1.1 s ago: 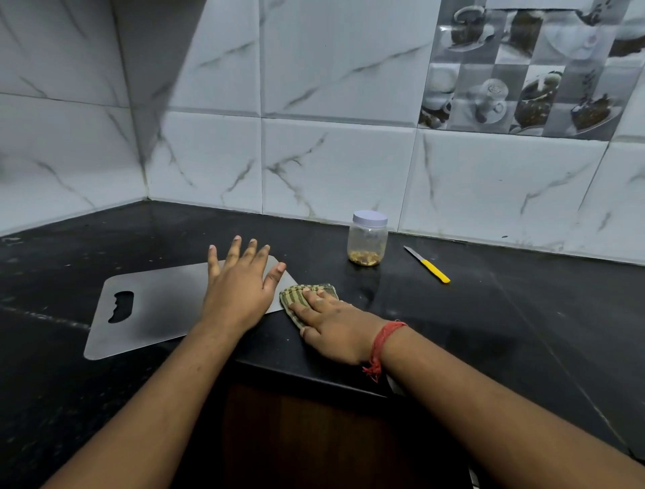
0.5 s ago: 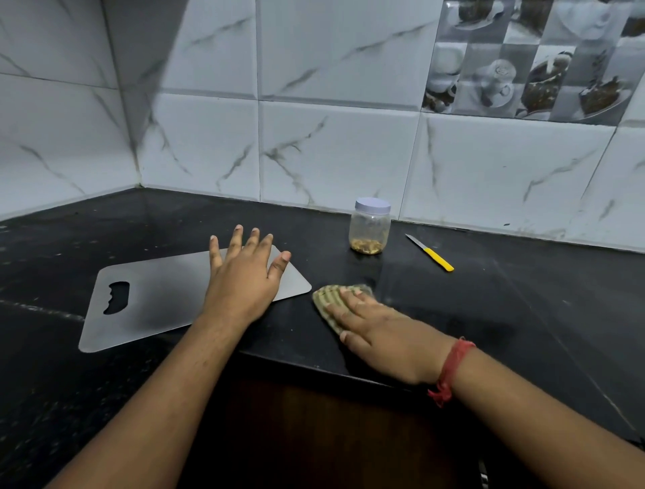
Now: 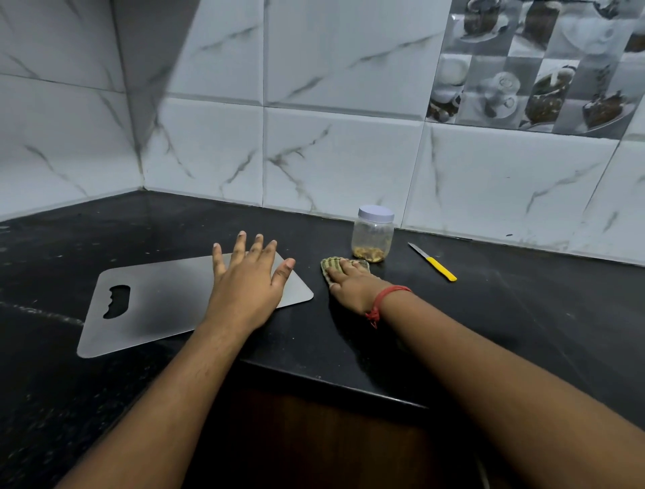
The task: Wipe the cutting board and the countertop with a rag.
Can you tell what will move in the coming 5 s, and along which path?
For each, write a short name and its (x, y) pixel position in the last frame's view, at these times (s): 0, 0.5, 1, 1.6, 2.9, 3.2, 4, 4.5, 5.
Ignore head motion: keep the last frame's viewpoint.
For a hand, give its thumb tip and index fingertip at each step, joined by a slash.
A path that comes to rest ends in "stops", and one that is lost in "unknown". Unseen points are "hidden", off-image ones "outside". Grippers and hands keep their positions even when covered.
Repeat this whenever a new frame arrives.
green checked rag: (343, 270) (327, 265) (401, 299) (497, 337) (531, 338) (535, 282) (450, 237) (456, 245) (456, 245)
left hand: (288, 260)/(272, 238) (286, 261)/(270, 239) (290, 263)/(274, 242) (350, 267)/(334, 239) (427, 282)/(404, 254) (448, 291)/(423, 260) (432, 280)/(416, 253) (418, 280)/(401, 255) (284, 265)/(263, 243)
right hand: (329, 285)/(327, 264) (322, 279)/(318, 259) (404, 317)/(395, 288) (488, 362)/(475, 322) (545, 356)/(523, 320) (545, 286)/(527, 290) (440, 240)/(447, 231) (459, 244)/(472, 229) (320, 285)/(333, 263)

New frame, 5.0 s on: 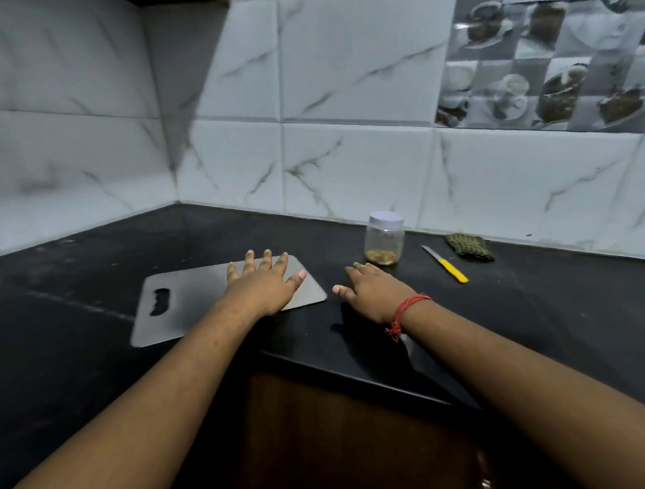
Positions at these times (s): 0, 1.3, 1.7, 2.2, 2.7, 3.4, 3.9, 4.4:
steel cutting board: (224, 296) (240, 272) (392, 290) (449, 333) (447, 339) stops
left hand: (302, 269)/(283, 250) (159, 259)/(169, 261) (313, 262)/(322, 263) (373, 296)/(363, 313) (367, 301)/(353, 309) (390, 259)/(359, 243) (402, 249)/(364, 226) (411, 250)/(382, 230)
right hand: (334, 286)/(347, 266) (312, 278)/(326, 291) (476, 298)/(489, 310) (545, 334)/(571, 349) (537, 333)/(560, 340) (473, 284)/(483, 279) (455, 265)/(470, 265) (473, 270)/(474, 273)

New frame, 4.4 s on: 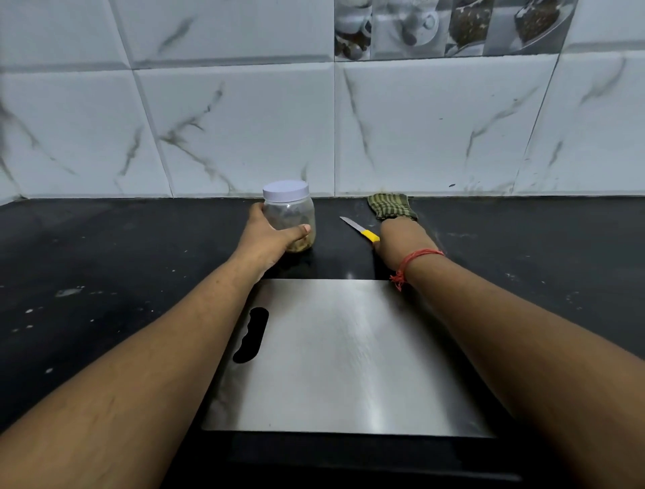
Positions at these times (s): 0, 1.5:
clear jar with lilac lid: (289, 216) (351, 266)
left hand: (309, 226)/(274, 204) (299, 301)/(263, 252)
right hand: (387, 238)/(389, 241) (415, 203)/(416, 218)

